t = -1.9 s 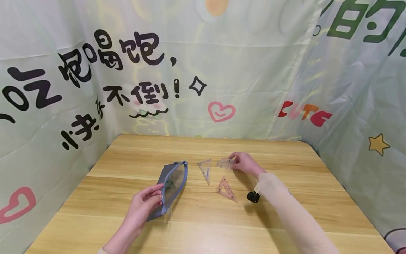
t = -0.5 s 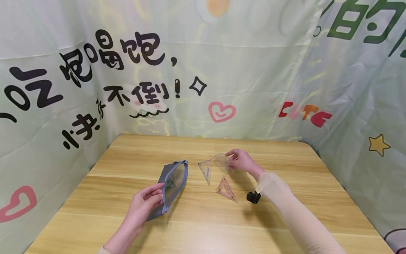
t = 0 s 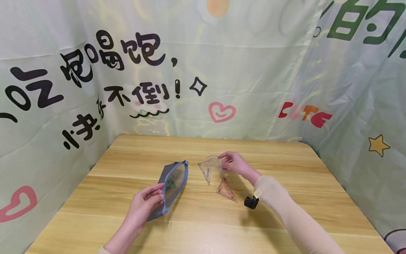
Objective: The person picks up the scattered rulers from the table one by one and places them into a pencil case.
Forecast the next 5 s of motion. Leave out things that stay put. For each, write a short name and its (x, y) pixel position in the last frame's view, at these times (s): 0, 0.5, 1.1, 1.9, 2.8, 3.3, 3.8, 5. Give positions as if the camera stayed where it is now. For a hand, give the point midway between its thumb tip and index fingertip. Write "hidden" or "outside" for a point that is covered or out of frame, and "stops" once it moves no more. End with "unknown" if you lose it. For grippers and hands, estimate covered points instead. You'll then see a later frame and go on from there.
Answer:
clear plastic protractor: (214, 163) (207, 164) (202, 166) (195, 168) (189, 170) (185, 172) (182, 173) (177, 176)
right hand: (223, 162) (218, 164) (211, 165) (204, 166) (197, 167) (194, 169) (189, 170) (187, 172)

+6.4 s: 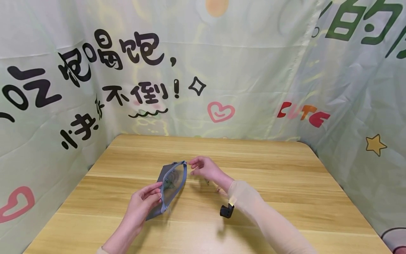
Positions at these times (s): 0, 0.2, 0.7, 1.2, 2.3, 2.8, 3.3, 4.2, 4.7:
left hand: (164, 190) (164, 190) (164, 190) (164, 191) (165, 191) (165, 191) (165, 190) (159, 187) (155, 185)
right hand: (193, 170) (194, 170) (199, 170) (205, 171) (217, 176) (221, 178) (225, 181) (226, 188) (227, 189)

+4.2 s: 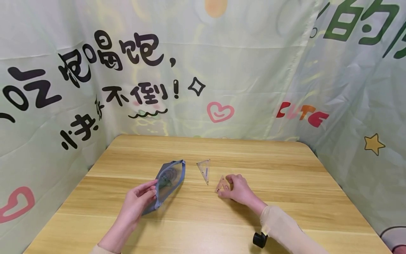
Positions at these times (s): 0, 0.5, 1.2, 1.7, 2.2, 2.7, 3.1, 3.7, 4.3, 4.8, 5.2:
pink triangle ruler: (223, 187) (223, 186) (222, 186) (221, 186) (220, 186) (218, 186) (217, 185) (219, 182) (218, 181) (216, 179) (212, 176)
right hand: (226, 188) (227, 189) (227, 189) (227, 190) (228, 191) (228, 191) (228, 190) (228, 188) (227, 186) (225, 182) (221, 179)

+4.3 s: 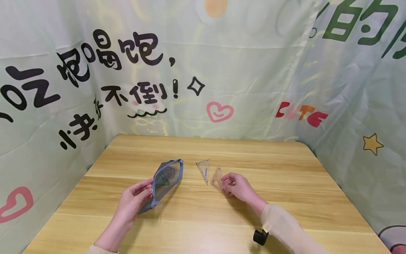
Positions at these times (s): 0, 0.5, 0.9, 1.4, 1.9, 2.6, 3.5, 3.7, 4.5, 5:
pink triangle ruler: (218, 181) (215, 178) (211, 175) (207, 174) (200, 173) (192, 171) (184, 173) (182, 173) (177, 175) (174, 176)
right hand: (226, 186) (224, 182) (221, 179) (216, 176) (209, 175) (201, 174) (192, 175) (190, 175) (186, 177) (182, 177)

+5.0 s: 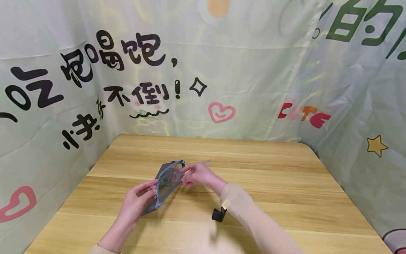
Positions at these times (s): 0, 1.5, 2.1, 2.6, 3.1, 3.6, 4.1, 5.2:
right hand: (184, 178) (178, 181) (179, 180) (181, 177) (185, 173) (189, 168) (196, 164) (205, 164)

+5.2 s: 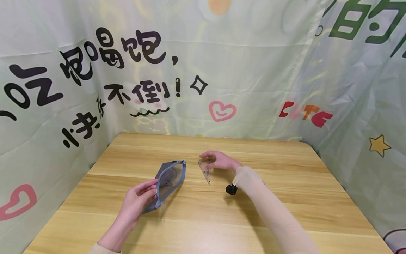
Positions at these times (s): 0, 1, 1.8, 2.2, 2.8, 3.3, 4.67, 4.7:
narrow purple triangle ruler: (206, 170) (207, 172) (211, 174) stops
right hand: (205, 163) (210, 168) (213, 169) (214, 171) (216, 172) stops

